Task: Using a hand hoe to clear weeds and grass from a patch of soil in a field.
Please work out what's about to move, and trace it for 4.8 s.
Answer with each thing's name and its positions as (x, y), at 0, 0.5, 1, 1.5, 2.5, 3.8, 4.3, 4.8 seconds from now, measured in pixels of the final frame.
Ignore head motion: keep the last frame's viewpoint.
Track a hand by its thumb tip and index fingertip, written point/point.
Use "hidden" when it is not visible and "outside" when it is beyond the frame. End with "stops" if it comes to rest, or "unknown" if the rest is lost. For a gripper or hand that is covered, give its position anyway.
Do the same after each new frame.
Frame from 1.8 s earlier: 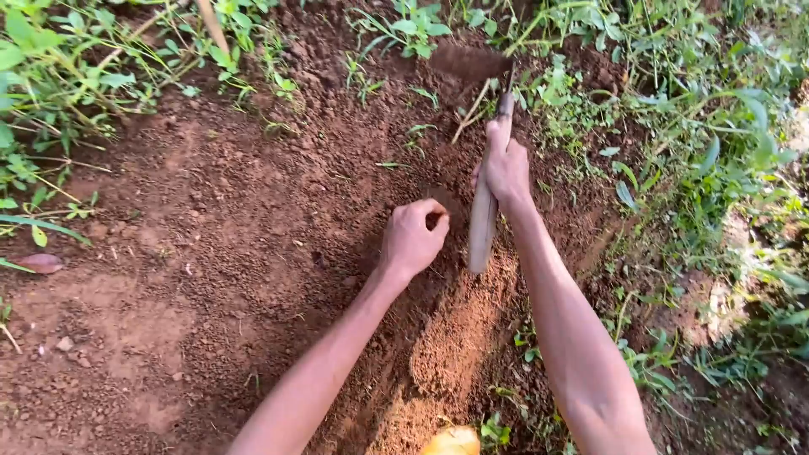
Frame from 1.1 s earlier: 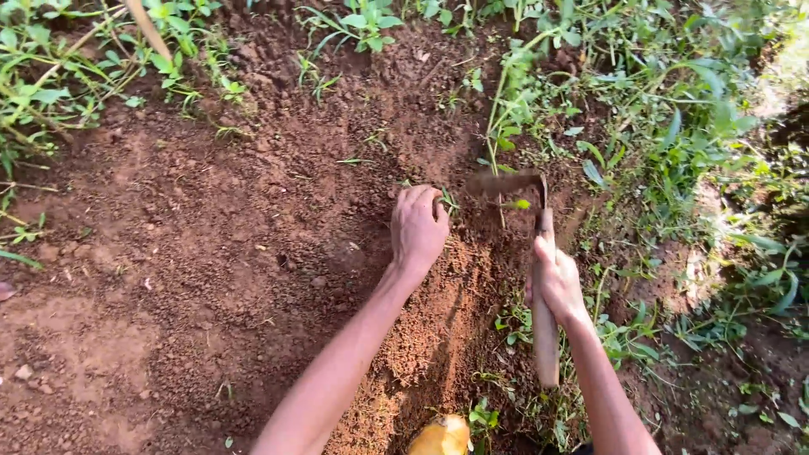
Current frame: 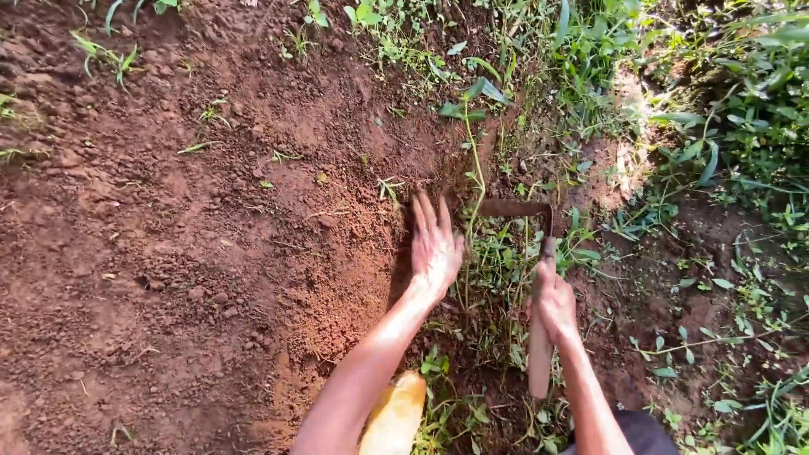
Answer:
hand hoe with wooden handle: (547, 259) (449, 196) (468, 210) (449, 217) (551, 256) (456, 36) outside (413, 61)
long leafy weed stem: (475, 152) (487, 174) (487, 174) (487, 174) hidden hidden hidden hidden
left hand: (459, 237)/(440, 197) (456, 272)/(442, 270) (392, 239)/(396, 222) (373, 236)/(373, 218) (470, 182)/(471, 166) (324, 108)/(297, 78) (379, 28)/(395, 10) (339, 4)/(350, 1)
right hand: (540, 262)/(531, 285) (443, 204)/(444, 230) (464, 219)/(462, 244) (446, 219)/(446, 246) (546, 252)/(531, 269) (449, 25)/(443, 70) outside (401, 61)/(373, 84)

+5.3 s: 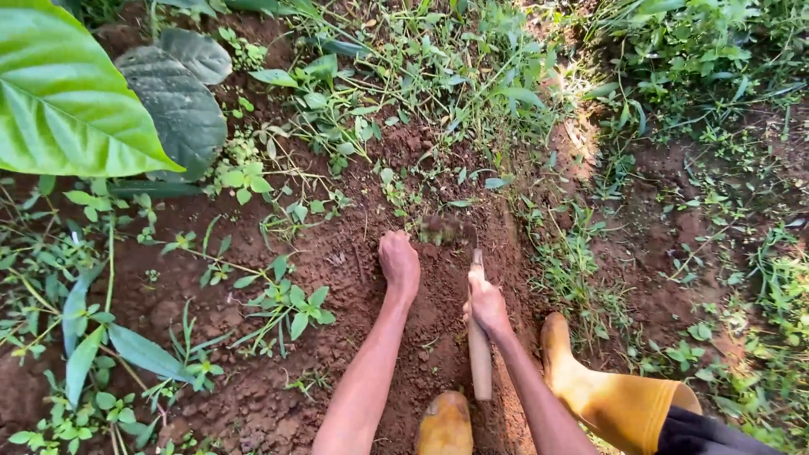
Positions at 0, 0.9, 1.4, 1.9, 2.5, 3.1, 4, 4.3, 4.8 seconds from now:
hand hoe with wooden handle: (477, 276) (489, 257) (476, 282) (487, 293) (467, 275) (456, 217) (447, 230) (459, 263) (478, 286)
left hand: (406, 244)/(410, 248) (406, 244)/(409, 241) (409, 245)/(411, 243) (408, 244)/(410, 244) (408, 243)/(410, 244) (405, 245)/(409, 245) (404, 245)/(408, 244) (405, 245)/(407, 242) (421, 261)/(426, 259)
right hand: (469, 279)/(466, 295) (485, 266)/(476, 280) (471, 291)/(463, 306) (482, 301)/(474, 318) (461, 281)/(458, 298) (447, 221)/(445, 235) (439, 234)/(438, 251) (454, 269)/(453, 286) (476, 296)/(477, 314)

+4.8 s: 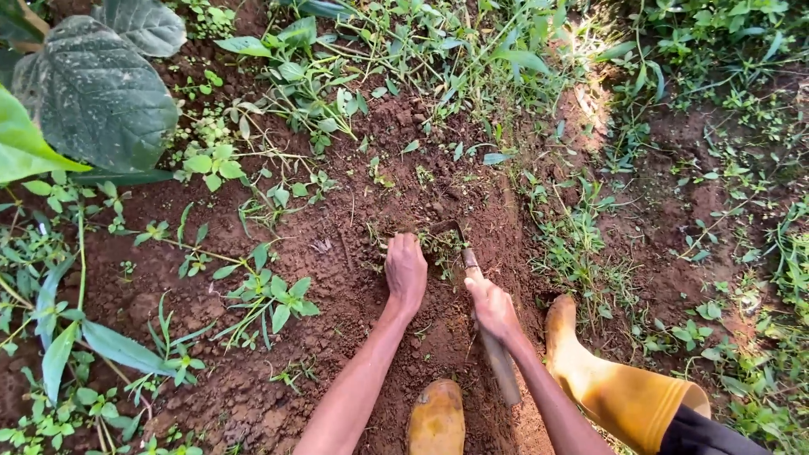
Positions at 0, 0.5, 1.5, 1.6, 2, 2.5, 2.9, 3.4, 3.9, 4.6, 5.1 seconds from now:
hand hoe with wooden handle: (473, 270) (475, 201) (579, 254) (540, 252) (425, 258) (455, 280) (447, 277) (447, 283) (459, 302) (586, 288) (499, 292)
left hand: (412, 245)/(418, 243) (448, 266)/(450, 244) (472, 231)/(472, 213) (428, 236)/(425, 218) (366, 253)/(371, 247) (372, 257)/(375, 252) (370, 271)/(376, 262) (381, 271)/(387, 271) (410, 276)/(410, 274) (496, 238)/(495, 225) (432, 243)/(428, 217)
right hand: (470, 282)/(472, 299) (467, 204)/(470, 222) (564, 269)/(557, 279) (526, 285)/(526, 272) (417, 264)/(413, 281) (448, 290)/(449, 311) (444, 288)/(446, 304) (444, 298)/(445, 312) (454, 311)/(456, 329) (576, 298)/(573, 301) (491, 301)/(484, 319)

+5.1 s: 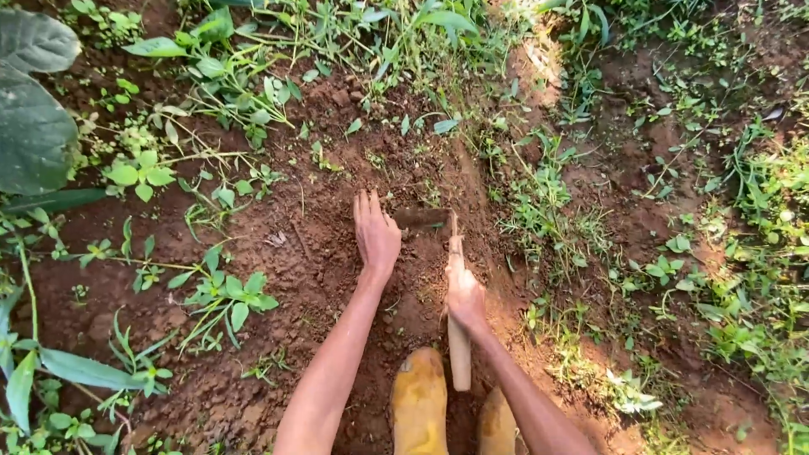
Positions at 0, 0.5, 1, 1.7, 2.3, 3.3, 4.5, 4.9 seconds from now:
hand hoe with wooden handle: (455, 257) (479, 225) (481, 247) (452, 220) (442, 218) (429, 194) (491, 226) (491, 245)
left hand: (383, 218)/(376, 193) (414, 234)/(408, 213) (395, 227)/(391, 209) (401, 228)/(395, 220) (371, 182)/(368, 169) (374, 188)/(378, 187) (429, 229)/(420, 208) (443, 246)/(428, 215)
right hand: (447, 265)/(446, 285) (470, 233)/(465, 245) (473, 254)/(473, 267) (443, 227)/(445, 245) (431, 225)/(434, 240) (418, 202)/(420, 220) (487, 234)/(482, 246) (484, 241)/(474, 261)

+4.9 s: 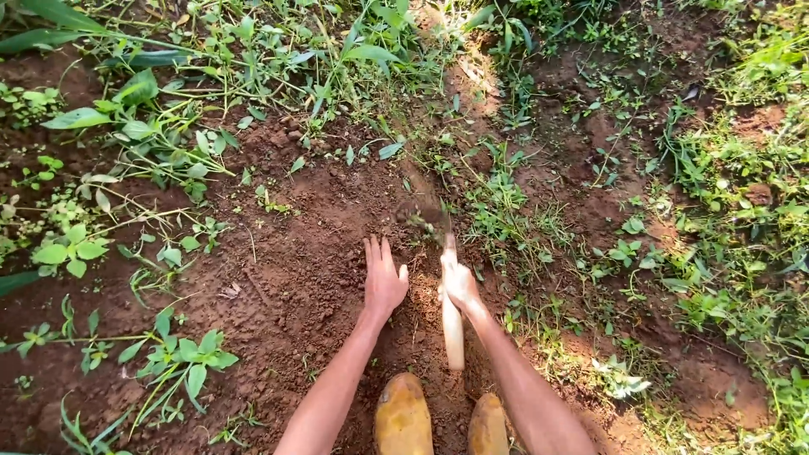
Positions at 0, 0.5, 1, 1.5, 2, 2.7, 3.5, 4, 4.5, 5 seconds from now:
hand hoe with wooden handle: (450, 259) (511, 272) (443, 263) (473, 311) (484, 310) (478, 303) (478, 303) (464, 305) (466, 311) (472, 311)
left hand: (403, 268)/(384, 240) (447, 270)/(445, 244) (383, 271)/(377, 255) (410, 271)/(410, 254) (420, 271)/(419, 258) (408, 251)/(407, 251) (409, 265)/(410, 256) (425, 265)/(420, 254) (411, 265)/(416, 263) (414, 262)/(419, 260)
right hand: (442, 256)/(437, 277) (504, 278)/(500, 288) (441, 259)/(430, 275) (470, 321)/(463, 331) (479, 310)/(472, 324) (471, 306)/(465, 319) (465, 320)/(474, 314) (461, 307)/(457, 320) (456, 312)/(454, 330) (463, 319)/(460, 330)

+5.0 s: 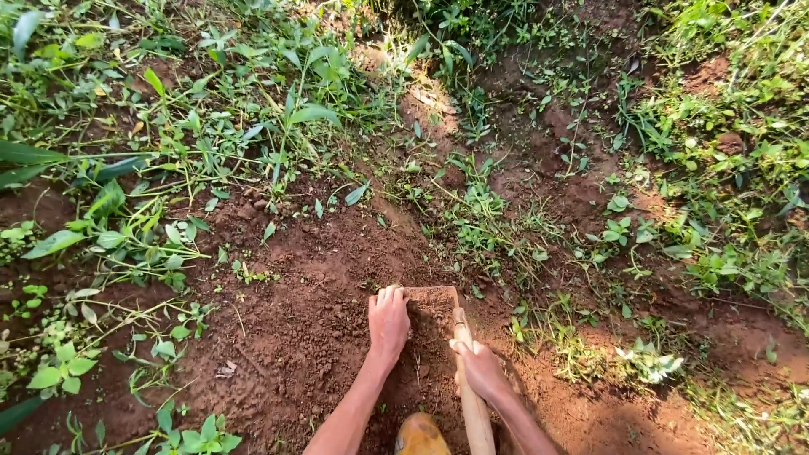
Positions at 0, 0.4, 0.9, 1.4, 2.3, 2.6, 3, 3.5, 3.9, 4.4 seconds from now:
hand hoe with wooden handle: (463, 334) (465, 284) (454, 255) (269, 346) (261, 431) (292, 413) (255, 420) (269, 393) (305, 385) (207, 348)
left hand: (399, 297)/(404, 294) (431, 252)/(430, 246) (399, 239)/(390, 222) (212, 419)/(191, 416) outside/(223, 453) outside outside outside outside outside/(148, 450)
right hand: (455, 344)/(456, 356) (458, 297)/(456, 308) (444, 270)/(447, 278) (263, 362)/(282, 369) (264, 454)/(289, 440) (296, 431)/(316, 423) (256, 441)/(278, 428) (270, 410)/(287, 410) (307, 403)/(328, 400) (202, 365)/(235, 362)

